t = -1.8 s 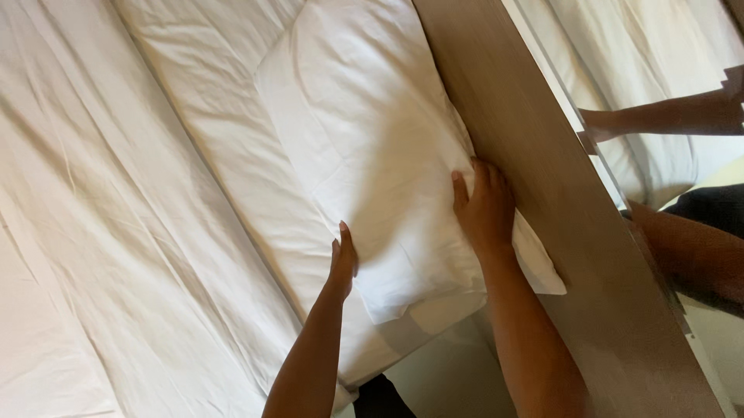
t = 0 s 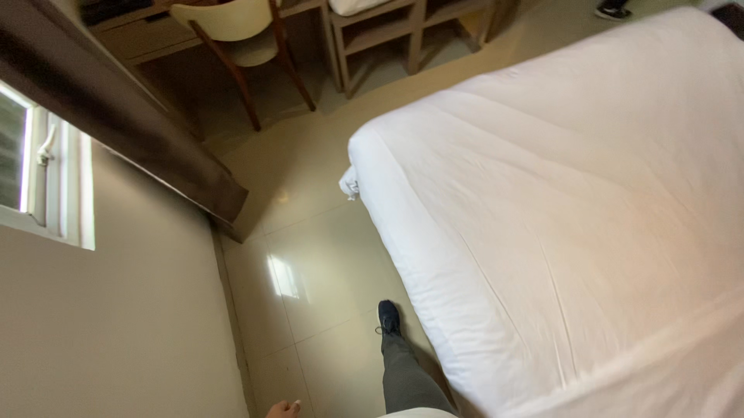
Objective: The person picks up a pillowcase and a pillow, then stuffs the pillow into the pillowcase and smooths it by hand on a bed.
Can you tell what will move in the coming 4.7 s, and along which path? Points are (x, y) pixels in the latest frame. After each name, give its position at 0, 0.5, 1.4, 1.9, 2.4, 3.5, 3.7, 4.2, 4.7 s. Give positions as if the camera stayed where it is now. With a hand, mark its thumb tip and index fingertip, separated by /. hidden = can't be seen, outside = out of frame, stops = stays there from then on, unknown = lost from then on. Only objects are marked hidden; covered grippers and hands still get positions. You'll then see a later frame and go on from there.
bare yellowed pillow: (358, 5) (358, 5) (358, 5) (358, 5) (358, 5) outside outside (402, 17) (471, 66)

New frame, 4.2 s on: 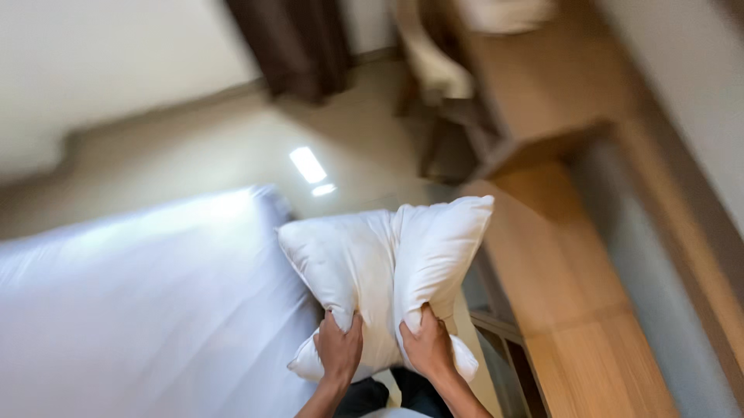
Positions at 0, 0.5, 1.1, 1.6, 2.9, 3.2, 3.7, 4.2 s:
bare yellowed pillow: (384, 284) (177, 372) (112, 317) (141, 322) (124, 324) stops
left hand: (355, 313)/(345, 319) (178, 415)/outside (83, 356)/(62, 364) (151, 357)/(168, 386) unknown
right hand: (401, 321)/(412, 315) (203, 370)/(204, 348) (179, 321)/(201, 300) (235, 276)/(252, 271) (469, 237)/(463, 241) (506, 148)/(499, 154) (521, 14)/(519, 28) (519, 13)/(516, 29)

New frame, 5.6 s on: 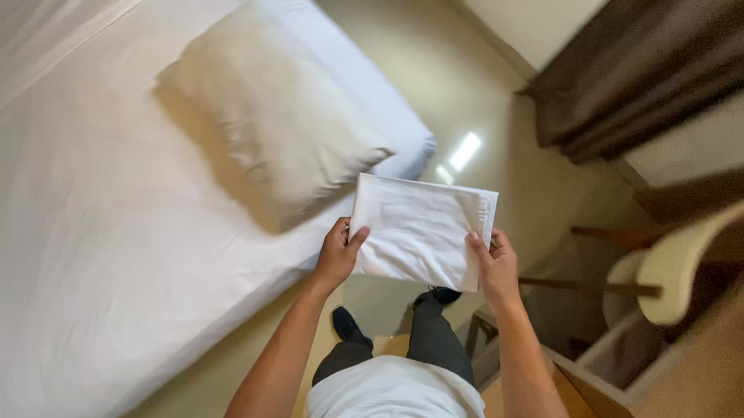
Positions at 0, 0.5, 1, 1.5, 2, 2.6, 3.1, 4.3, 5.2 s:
white pillowcase: (421, 232) (230, 255) (183, 216) (198, 221) (168, 230) (153, 242) (166, 242) (167, 268) (168, 261)
left hand: (366, 229)/(364, 226) (192, 286)/(194, 286) (182, 244)/(158, 238) (236, 219)/(226, 205) (107, 269)/(106, 266) (110, 287)/(79, 288) (113, 265)/(108, 263) (144, 353)/(145, 353) (121, 269)/(117, 267)
right hand: (475, 235)/(477, 232) (267, 227)/(273, 226) (239, 204)/(255, 203) (245, 195)/(253, 207) (243, 212)/(258, 203) (219, 211)/(214, 186) (215, 198)/(209, 190) (254, 258)/(256, 254) (206, 201)/(202, 201)

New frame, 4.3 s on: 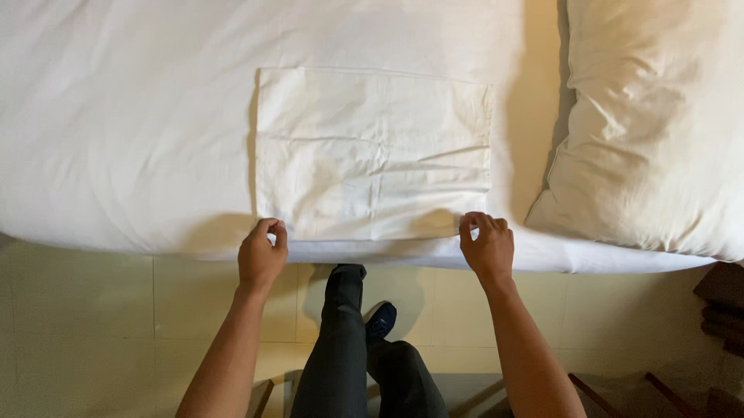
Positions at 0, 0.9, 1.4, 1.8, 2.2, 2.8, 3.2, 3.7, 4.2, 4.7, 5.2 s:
white pillowcase: (374, 157) (377, 157) (372, 167) (369, 177) (368, 182) (380, 176) (376, 202) (372, 148) outside outside (364, 41)
left hand: (283, 225)/(280, 223) (304, 102)/(304, 96) (264, 196)/(267, 188) (304, 201)/(285, 195) (326, 134)/(294, 105) (339, 131)/(296, 118) (284, 158)/(263, 156) (273, 132)/(277, 130) outside outside (391, 160)/(377, 153)
right hand: (463, 222)/(466, 218) (458, 110)/(457, 107) (468, 208)/(466, 206) (443, 222)/(464, 206) (449, 178)/(455, 169) (482, 143)/(478, 141) (466, 178)/(484, 177) (477, 154)/(481, 136) (518, 30)/(517, 5) (529, 35)/(527, 33) (602, 213)/(600, 204)

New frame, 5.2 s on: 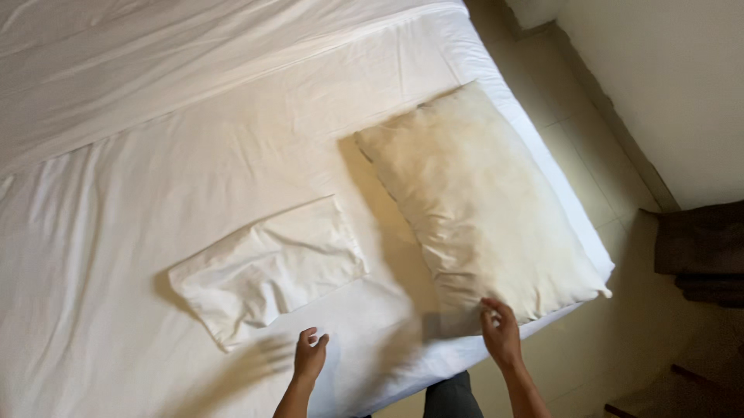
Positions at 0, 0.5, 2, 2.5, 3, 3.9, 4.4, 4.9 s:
bare yellowed pillow: (482, 209) (449, 209) (389, 409) outside outside (339, 400) (346, 381) (349, 365)
white pillowcase: (270, 269) (270, 269) (270, 269) (270, 269) (267, 266) (259, 264) (258, 257) (253, 249)
left hand: (326, 333)/(316, 327) (445, 229)/(415, 249) (310, 408)/(298, 416) (260, 406)/(252, 400) (283, 321)/(276, 305) (259, 317)/(259, 306) (221, 333)/(222, 340) (222, 332)/(227, 339)
right hand: (483, 309)/(481, 300) (528, 217)/(547, 212) (424, 345)/(444, 332) (347, 331)/(349, 307) (342, 332)/(335, 315) (318, 288)/(315, 273) (329, 263)/(339, 236) (334, 248)/(342, 229)

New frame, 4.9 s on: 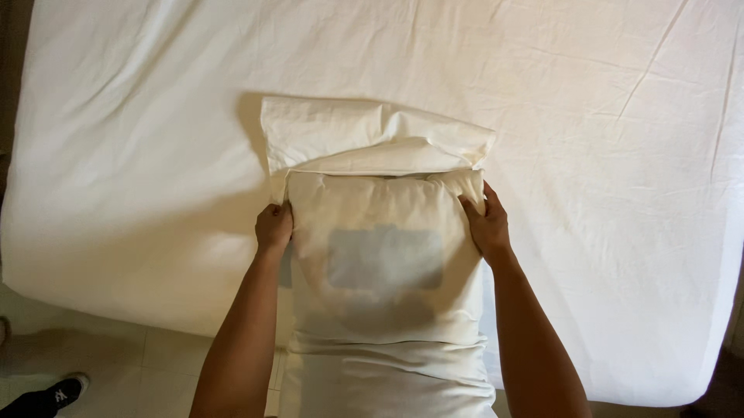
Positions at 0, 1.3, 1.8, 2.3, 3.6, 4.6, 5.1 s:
white pillowcase: (374, 139) (382, 141) (378, 146) (382, 150) (383, 171) (388, 174) (384, 185)
left hand: (287, 204)/(286, 211) (334, 186)/(332, 172) (310, 181)/(299, 177) (299, 195)/(294, 191) (285, 242)/(277, 233) (293, 232)/(288, 222) (288, 263)/(283, 249)
right hand: (462, 199)/(480, 183) (483, 198)/(479, 188) (485, 205)/(480, 198) (491, 208)/(486, 200) (487, 242)/(497, 238) (487, 237)/(498, 217) (495, 239)/(488, 227)

